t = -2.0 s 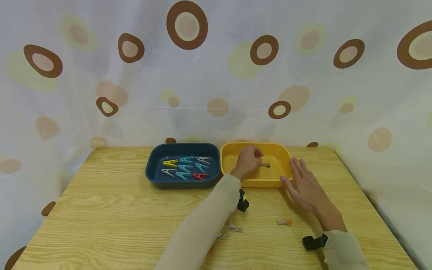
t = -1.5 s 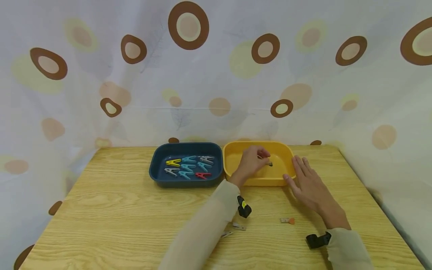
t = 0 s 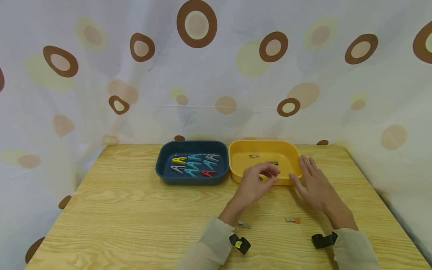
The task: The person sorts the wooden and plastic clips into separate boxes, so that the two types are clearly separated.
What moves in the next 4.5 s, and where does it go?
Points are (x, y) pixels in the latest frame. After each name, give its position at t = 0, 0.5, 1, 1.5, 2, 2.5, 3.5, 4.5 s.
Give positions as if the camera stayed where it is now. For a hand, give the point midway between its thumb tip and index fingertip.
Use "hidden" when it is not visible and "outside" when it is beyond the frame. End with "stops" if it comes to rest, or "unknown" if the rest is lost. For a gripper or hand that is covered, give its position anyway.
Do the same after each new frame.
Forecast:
wooden clip with orange decoration: (293, 220) (293, 220) (293, 220) (293, 220) (294, 220) (294, 222) (293, 217) (278, 192)
left hand: (282, 175) (286, 186) (291, 201) (295, 212) (296, 217) (295, 218) (291, 212) (277, 189)

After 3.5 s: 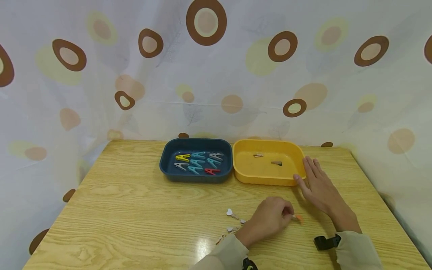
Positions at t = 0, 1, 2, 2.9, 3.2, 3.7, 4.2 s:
wooden clip with orange decoration: (296, 218) (282, 192) (267, 170) (266, 156) stops
left hand: (294, 212) (281, 190) (268, 169) (267, 156) stops

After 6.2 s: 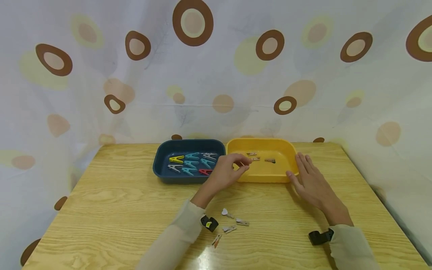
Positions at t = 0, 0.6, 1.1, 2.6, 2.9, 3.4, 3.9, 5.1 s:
wooden clip with white heart: (227, 214) (227, 214) (227, 214) (227, 214) (227, 215) (228, 212) (229, 206) (234, 179)
left hand: (254, 164) (245, 177) (237, 188) (231, 211) (231, 212) (231, 209) (232, 204) (238, 178)

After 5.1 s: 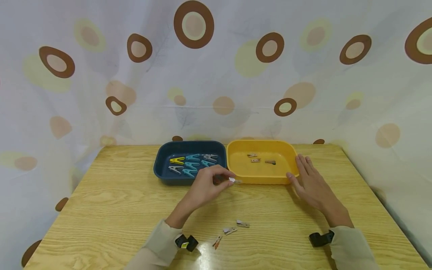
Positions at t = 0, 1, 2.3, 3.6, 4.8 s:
wooden clip with white heart: (235, 181) (238, 160) (243, 153) (239, 162) (239, 162)
left hand: (238, 179) (242, 159) (247, 149) (248, 149) (248, 160)

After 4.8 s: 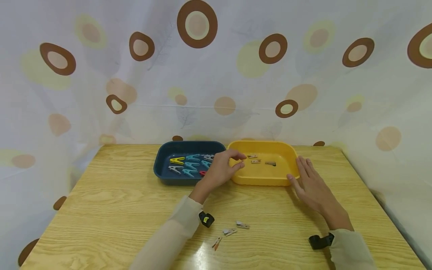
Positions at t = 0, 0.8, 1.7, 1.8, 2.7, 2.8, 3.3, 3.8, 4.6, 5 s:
wooden clip with white heart: (243, 225) (243, 225) (243, 225) (243, 225) (243, 225) (243, 225) (243, 223) (243, 220) (243, 213) (242, 206)
left hand: (249, 161) (246, 180) (246, 208) (246, 210) (246, 221) (246, 221) (245, 220) (247, 218) (247, 212) (246, 205)

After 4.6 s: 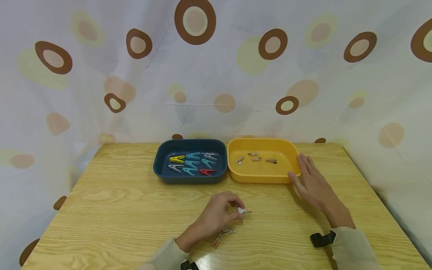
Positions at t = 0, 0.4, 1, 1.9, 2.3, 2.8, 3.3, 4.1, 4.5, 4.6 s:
wooden clip with white heart: (244, 211) (243, 204) (242, 190) (251, 161) (254, 157) (259, 159) (268, 160) (267, 165) stops
left hand: (248, 210) (247, 203) (246, 188) (255, 160) (257, 157) (262, 159) (270, 160) stops

